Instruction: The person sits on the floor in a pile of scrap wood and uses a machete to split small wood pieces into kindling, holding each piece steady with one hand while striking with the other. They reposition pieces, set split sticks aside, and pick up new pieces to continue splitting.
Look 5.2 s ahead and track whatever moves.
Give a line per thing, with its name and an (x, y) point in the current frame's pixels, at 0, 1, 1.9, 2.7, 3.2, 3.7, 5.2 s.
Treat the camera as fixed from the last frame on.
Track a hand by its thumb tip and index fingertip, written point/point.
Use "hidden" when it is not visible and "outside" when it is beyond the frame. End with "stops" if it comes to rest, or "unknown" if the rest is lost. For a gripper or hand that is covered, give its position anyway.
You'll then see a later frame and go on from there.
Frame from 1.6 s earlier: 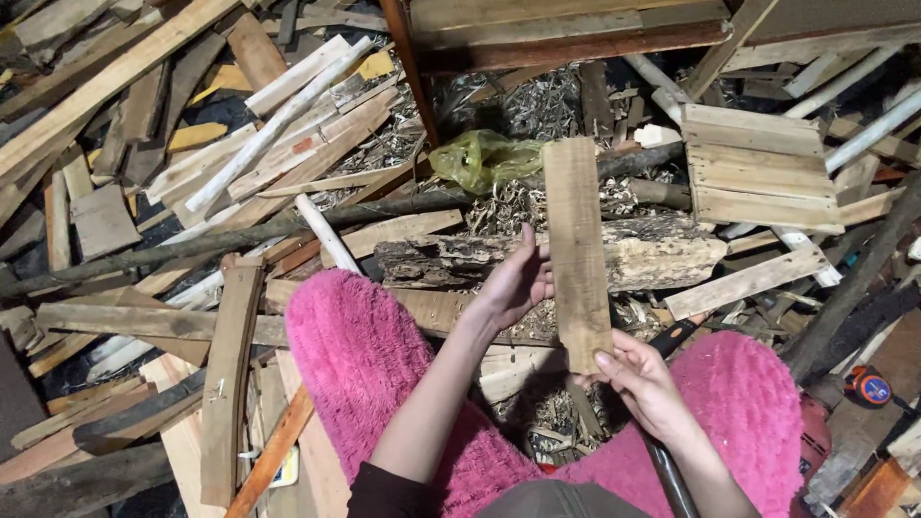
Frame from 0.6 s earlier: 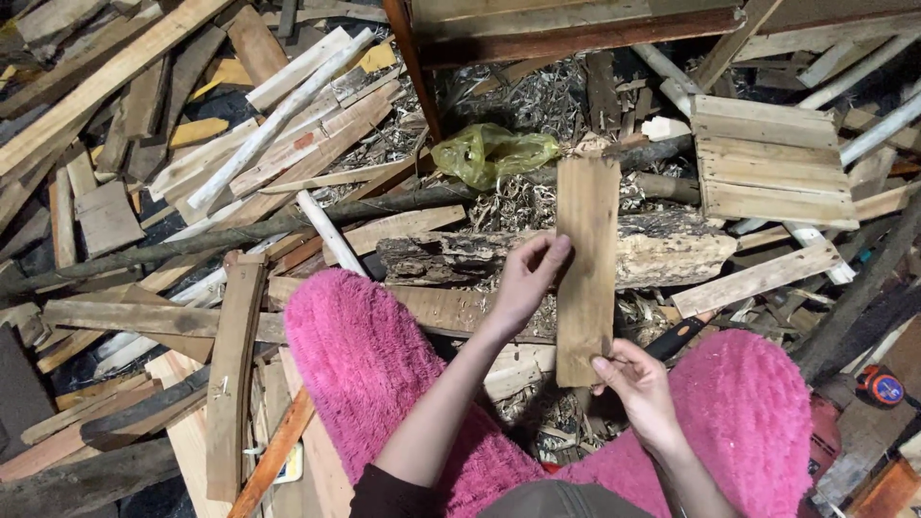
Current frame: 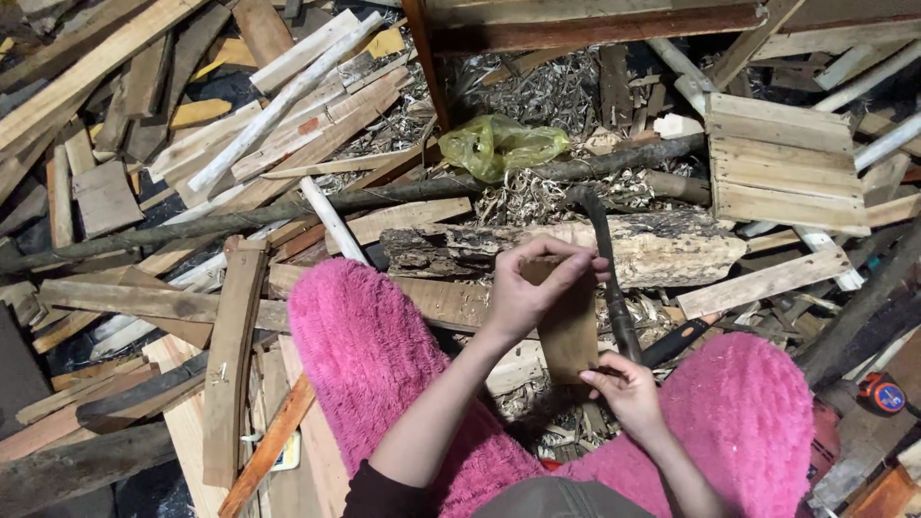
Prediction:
flat brown wooden plank: (567, 319) (560, 306) (577, 382) (770, 369) (722, 326) (674, 264) (649, 257)
peeled white round stick: (343, 240) (343, 240) (436, 276) (577, 271) (571, 250) (573, 246) (568, 228)
dark hooked machete: (619, 302) (617, 290) (626, 298) (860, 376) (893, 341) (852, 354) (852, 354)
left hand: (585, 265)/(588, 259) (461, 228)/(493, 228) (437, 272)/(455, 284) (566, 270)/(575, 266) (562, 265)/(575, 263) (570, 268)/(585, 268) (544, 250)/(578, 263)
right hand: (588, 380)/(589, 371) (631, 354)/(632, 337) (612, 361)/(610, 356) (873, 369)/(859, 367) (824, 297)/(816, 303) (746, 297)/(739, 284) (703, 272)/(699, 273)

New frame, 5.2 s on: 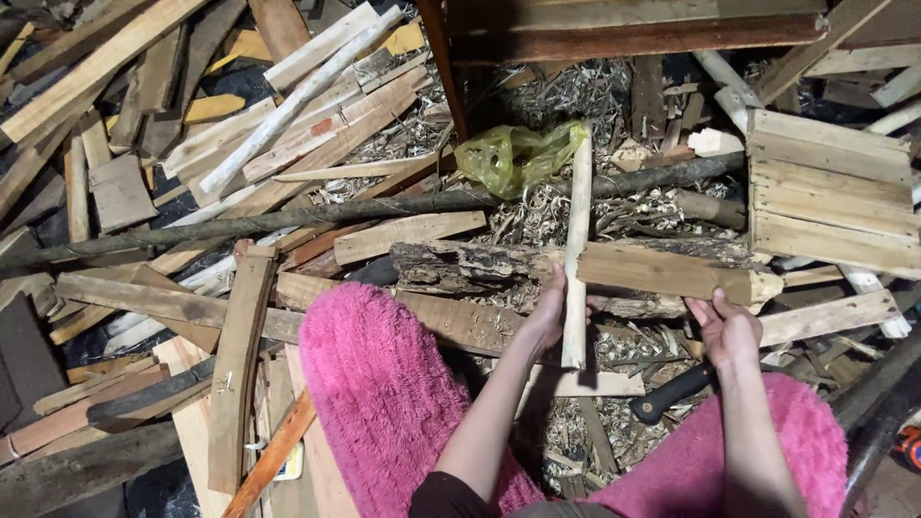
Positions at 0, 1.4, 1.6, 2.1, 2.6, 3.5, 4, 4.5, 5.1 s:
left hand: (552, 261)/(587, 277) (602, 273)/(590, 290) (596, 271)/(593, 288) (612, 301)/(593, 288) (608, 294)/(599, 285) (611, 300)/(589, 296) (537, 204)/(534, 211) (518, 209)/(517, 205) (487, 183)/(489, 191)
right hand: (723, 296)/(718, 296) (621, 289)/(601, 250) (617, 288)/(600, 249) (615, 292)/(600, 250) (624, 288)/(597, 248) (623, 292)/(597, 249) (622, 289)/(596, 242) (627, 291)/(600, 247) (611, 299)/(600, 261)

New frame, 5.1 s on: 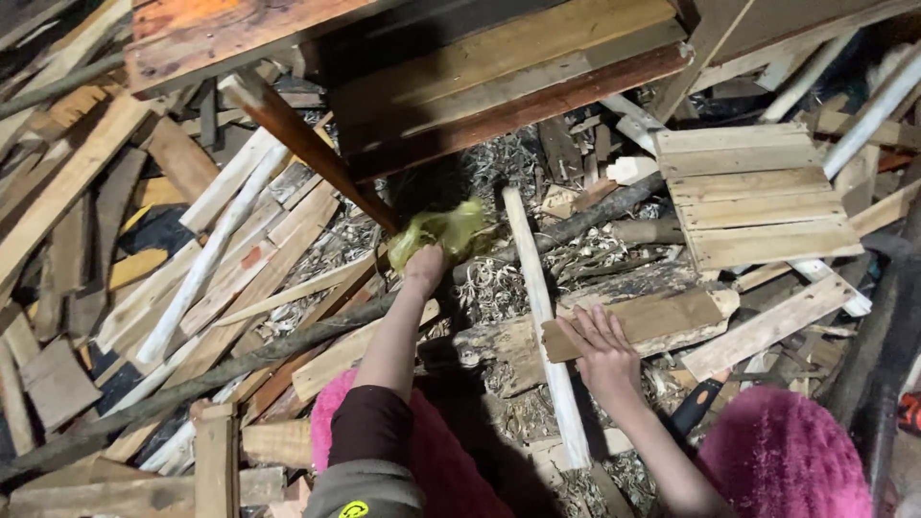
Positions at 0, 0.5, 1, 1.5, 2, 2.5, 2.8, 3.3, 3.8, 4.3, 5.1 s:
yellow-green plastic bag: (437, 235) (438, 240) (445, 238) (441, 255) stops
left hand: (431, 256)/(436, 262) (442, 250)/(441, 247) (447, 238)/(432, 229) (520, 371)/(524, 371) (534, 359)/(552, 361) (521, 335)/(514, 333) (542, 310)/(536, 306) (547, 316)/(538, 304) (524, 311)/(509, 292) (541, 301)/(535, 299) (553, 310)/(544, 305)
right hand: (580, 353)/(557, 320) (584, 347)/(556, 323) (587, 346)/(565, 311) (578, 340)/(559, 313) (576, 329)/(567, 302) (581, 327)/(571, 298) (580, 329)/(566, 294) stops

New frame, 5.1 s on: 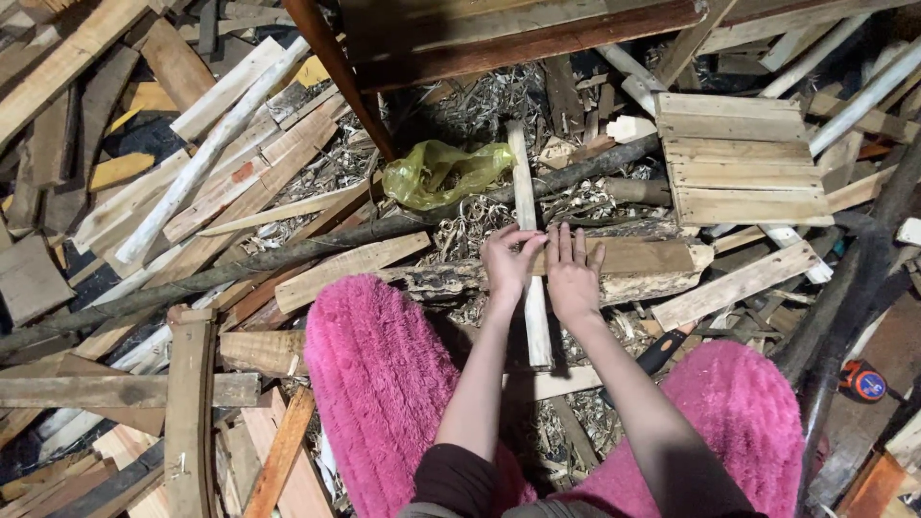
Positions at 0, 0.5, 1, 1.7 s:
right hand: (562, 264)/(554, 230) (558, 275)/(552, 224) (690, 303)/(743, 264) (653, 321)/(696, 318)

